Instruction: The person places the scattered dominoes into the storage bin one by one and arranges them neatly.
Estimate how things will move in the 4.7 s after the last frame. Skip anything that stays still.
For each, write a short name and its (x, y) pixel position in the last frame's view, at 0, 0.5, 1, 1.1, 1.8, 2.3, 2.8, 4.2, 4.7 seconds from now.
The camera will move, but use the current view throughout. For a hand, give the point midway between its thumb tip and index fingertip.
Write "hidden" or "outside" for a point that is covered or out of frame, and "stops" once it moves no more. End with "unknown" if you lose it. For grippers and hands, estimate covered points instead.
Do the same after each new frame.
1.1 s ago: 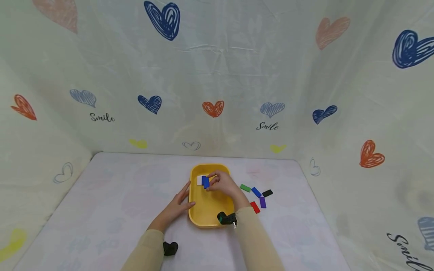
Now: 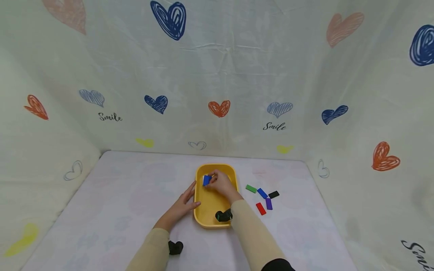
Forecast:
blue domino: (207, 181) (205, 186) (205, 190) stops
right hand: (204, 183) (203, 187) (202, 193) (203, 193) (202, 195) (202, 189) stops

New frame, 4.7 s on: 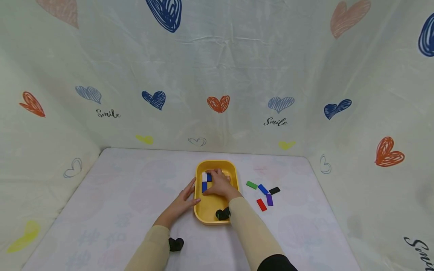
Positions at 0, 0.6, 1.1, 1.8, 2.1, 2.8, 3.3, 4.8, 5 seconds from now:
right hand: (201, 184) (201, 178) (201, 178) (201, 181) (203, 182) (202, 183) (204, 179) (253, 196) (260, 198)

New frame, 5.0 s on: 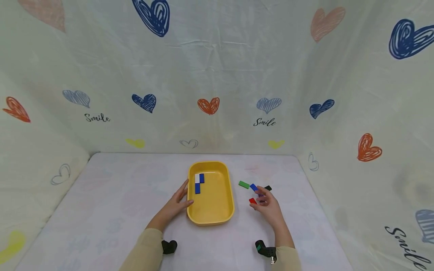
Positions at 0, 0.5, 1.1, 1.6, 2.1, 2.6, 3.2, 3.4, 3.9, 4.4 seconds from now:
red domino: (253, 202) (253, 202) (253, 202) (254, 204) (254, 204) (256, 203) (251, 199) (248, 197) (235, 191) (219, 189)
right hand: (252, 197) (258, 201) (253, 206) (252, 207) (252, 207) (254, 206) (250, 201) (247, 199) (233, 193) (218, 190)

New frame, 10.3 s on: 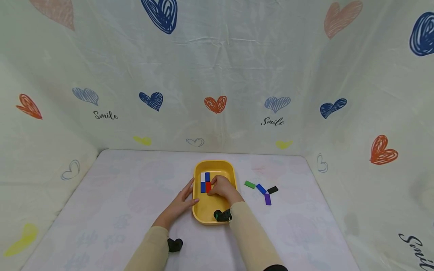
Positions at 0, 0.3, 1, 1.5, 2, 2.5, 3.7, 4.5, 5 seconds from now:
right hand: (207, 191) (207, 191) (207, 191) (206, 191) (206, 191) (207, 188) (247, 184) (268, 195) (268, 201)

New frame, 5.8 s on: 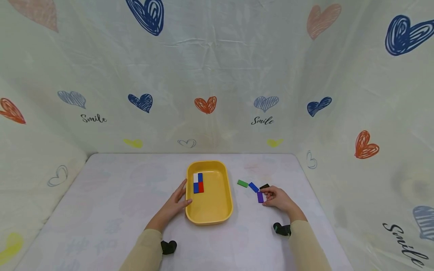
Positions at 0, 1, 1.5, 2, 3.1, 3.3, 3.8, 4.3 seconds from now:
purple domino: (260, 197) (255, 186) (237, 182) (219, 180) (196, 186) (196, 189) (196, 193) (196, 197)
right hand: (260, 199) (255, 189) (237, 184) (219, 183) (194, 188) (194, 191) (194, 195) (194, 198)

